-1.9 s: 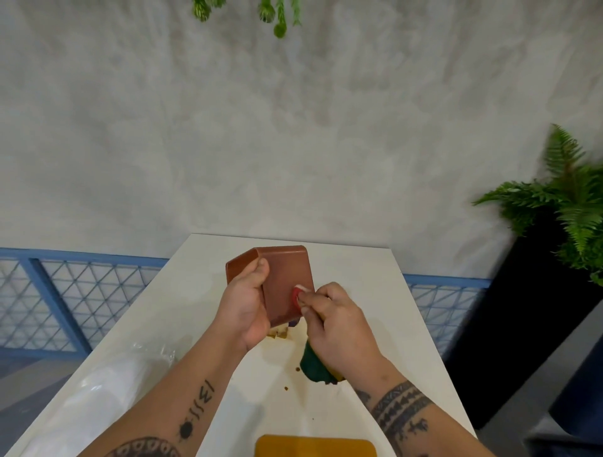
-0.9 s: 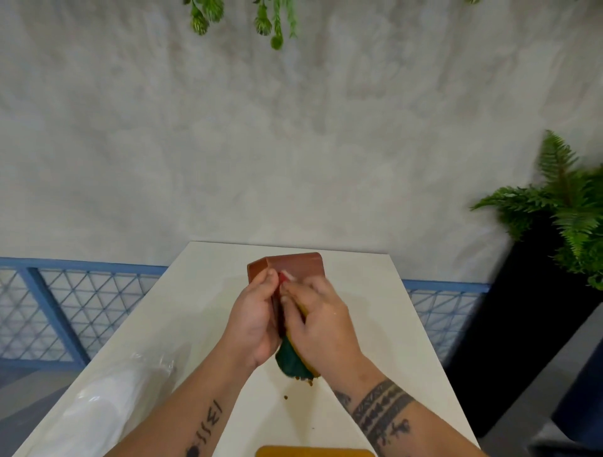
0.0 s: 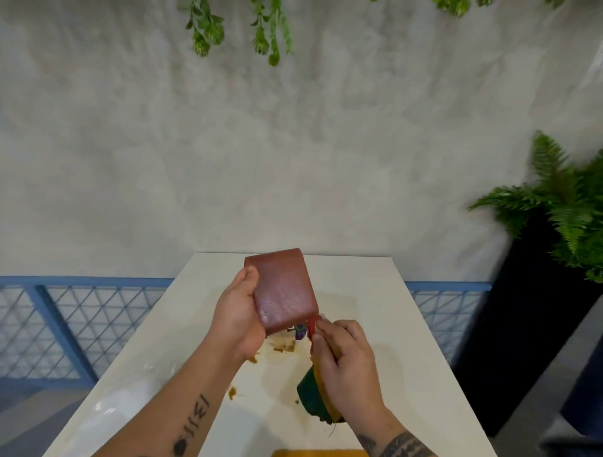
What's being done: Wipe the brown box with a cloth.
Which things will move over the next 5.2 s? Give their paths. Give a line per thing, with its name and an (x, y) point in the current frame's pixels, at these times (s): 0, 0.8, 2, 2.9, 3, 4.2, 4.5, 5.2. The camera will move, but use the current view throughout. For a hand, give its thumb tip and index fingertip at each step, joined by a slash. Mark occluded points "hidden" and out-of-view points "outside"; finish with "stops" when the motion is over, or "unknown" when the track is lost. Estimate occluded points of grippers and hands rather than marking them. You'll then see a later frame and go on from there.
brown plastic box: (283, 290) (271, 295) (253, 298) (228, 339) (228, 344) (250, 333) (256, 343) (252, 344)
red, yellow and green cloth: (318, 386) (286, 366) (265, 328) (256, 369) (252, 387) (304, 404) (289, 393) (287, 390)
left hand: (256, 268)/(273, 263) (267, 272)/(283, 275) (223, 251)/(275, 259) (218, 269)/(253, 289) (218, 268)/(251, 290) (226, 261)/(257, 283) (239, 267)/(272, 291) (226, 268)/(271, 290)
right hand: (318, 335)/(314, 320) (294, 313)/(296, 302) (269, 271)/(268, 260) (234, 310)/(228, 304) (224, 331)/(218, 328) (272, 348)/(262, 346) (264, 326)/(258, 320) (259, 324)/(253, 320)

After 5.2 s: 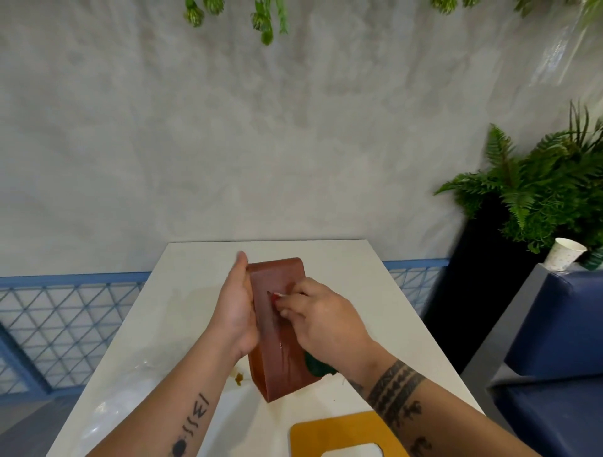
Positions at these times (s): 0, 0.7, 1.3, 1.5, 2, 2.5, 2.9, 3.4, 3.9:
brown plastic box: (278, 327) (282, 294) (283, 274) (282, 288) (277, 286) (291, 279) (283, 274) (273, 266) (274, 261)
red, yellow and green cloth: (318, 366) (318, 328) (306, 362) (329, 340) (339, 350) (329, 342) (339, 345) (329, 357) (326, 372)
left hand: (244, 255)/(290, 274) (263, 249)/(287, 251) (259, 242)/(287, 250) (257, 245)/(287, 254) (243, 242)/(274, 249) (281, 261)/(301, 261) (268, 258)/(288, 257) (257, 254)/(282, 253) (250, 250)/(280, 251)
right hand: (284, 307)/(275, 304) (300, 270)/(294, 262) (280, 304)/(270, 299) (303, 283)/(296, 283) (318, 294)/(310, 286) (307, 280)/(300, 271) (312, 283)/(305, 281) (299, 295)/(291, 292) (295, 313)/(287, 311)

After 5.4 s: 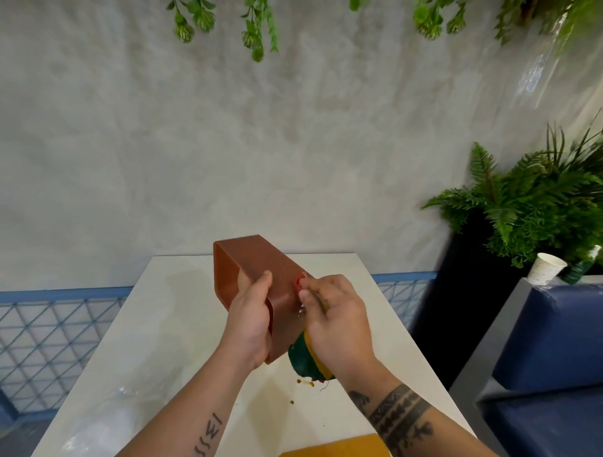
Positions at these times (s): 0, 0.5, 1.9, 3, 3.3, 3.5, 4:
brown plastic box: (273, 287) (260, 281) (281, 285) (277, 290) (271, 297) (272, 302) (276, 296)
red, yellow and green cloth: (308, 357) (293, 357) (313, 377) (321, 353) (311, 374) (319, 350) (313, 364)
left hand: (266, 273)/(272, 257) (267, 281)/(288, 277) (269, 274)/(298, 279) (250, 261)/(284, 267) (257, 270)/(286, 273) (262, 267)/(287, 274) (260, 271)/(278, 272)
right hand: (305, 290)/(297, 282) (288, 289)/(282, 279) (297, 315)/(289, 305) (308, 289)/(303, 281) (287, 311)/(281, 305) (307, 287)/(303, 281) (300, 299)/(295, 294)

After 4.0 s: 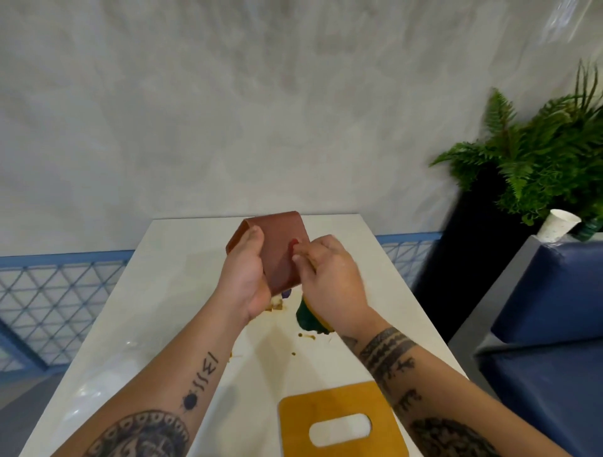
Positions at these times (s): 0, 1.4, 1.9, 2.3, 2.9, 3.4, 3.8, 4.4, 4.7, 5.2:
brown plastic box: (273, 252) (276, 274) (266, 267) (254, 273) (255, 280) (290, 287) (316, 308) (275, 305) (267, 294) (268, 320)
red, yellow and green cloth: (311, 318) (304, 287) (319, 280) (310, 315) (331, 359) (424, 363) (438, 400) (420, 405) (420, 405) hidden
left hand: (255, 227)/(275, 227) (247, 248)/(263, 244) (222, 244)/(238, 237) (208, 251)/(222, 243) (210, 256)/(221, 249) (258, 258)/(268, 254) (291, 284)/(299, 284) (317, 298)/(315, 308) (328, 304)/(322, 308) (208, 306)/(211, 322)
right hand: (297, 254)/(292, 249) (306, 220)/(299, 224) (321, 230)/(316, 233) (311, 249)/(307, 251) (294, 285)/(284, 283) (390, 300)/(385, 306) (397, 343)/(397, 348) (316, 264)/(312, 287) (305, 278)/(309, 278) (303, 288)/(304, 303)

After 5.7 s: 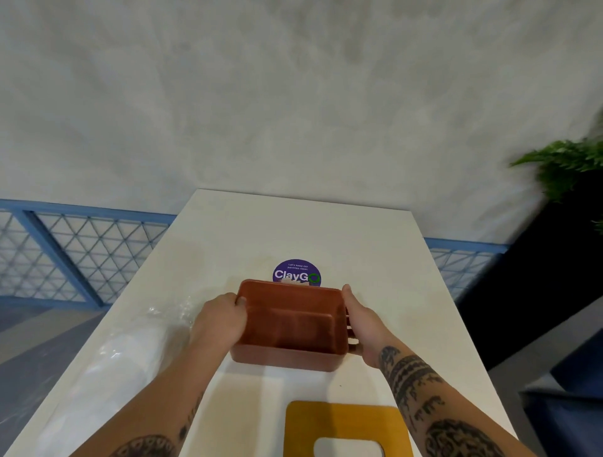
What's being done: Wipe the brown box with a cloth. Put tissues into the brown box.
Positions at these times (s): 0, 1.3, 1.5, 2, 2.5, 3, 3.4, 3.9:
red, yellow and green cloth: hidden (460, 436) (470, 426) (455, 410) (444, 385) (436, 390) (446, 388) (446, 388)
clear plastic tissue pack: (113, 377) (113, 377) (113, 377) (113, 377) (113, 377) (113, 377) (113, 377) (152, 374)
left hand: (237, 296)/(236, 311) (447, 395)/(439, 383) (454, 388)/(451, 380) (436, 369)/(435, 365) (442, 393)/(433, 371) (412, 367)/(418, 357) (259, 309)/(269, 294) (140, 425)/(91, 388)
right hand: (347, 284)/(325, 310) (444, 384)/(451, 388) (468, 365)/(465, 377) (469, 371)/(471, 378) (449, 401)/(444, 364) (444, 383)/(432, 360) (322, 327)/(318, 306) (143, 400)/(144, 381)

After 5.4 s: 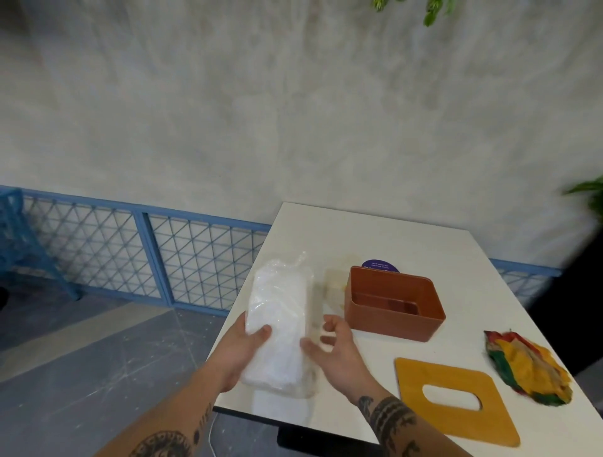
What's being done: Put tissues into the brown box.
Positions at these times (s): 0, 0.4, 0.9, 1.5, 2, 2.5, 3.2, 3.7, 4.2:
clear plastic tissue pack: (281, 325) (270, 352) (280, 347) (283, 347) (295, 347) (298, 349) (293, 350) (307, 345) (307, 345)
stack of white tissues: hidden hidden hidden hidden hidden (319, 342) (335, 338) (373, 289) (401, 262)
left hand: (271, 325)/(266, 314) (261, 342)/(265, 329) (294, 381)/(295, 307) (300, 326)/(311, 313) (283, 314)/(294, 308) (304, 318)/(300, 311) (287, 314)/(286, 321) (349, 283)/(342, 262) (365, 254)/(375, 242)
right hand: (301, 340)/(322, 315) (319, 325)/(321, 313) (318, 345)/(317, 347) (321, 351)/(292, 330) (338, 316)/(336, 317) (329, 329)/(328, 332) (362, 318)/(356, 315) (393, 254)/(378, 251) (427, 250)/(428, 220)

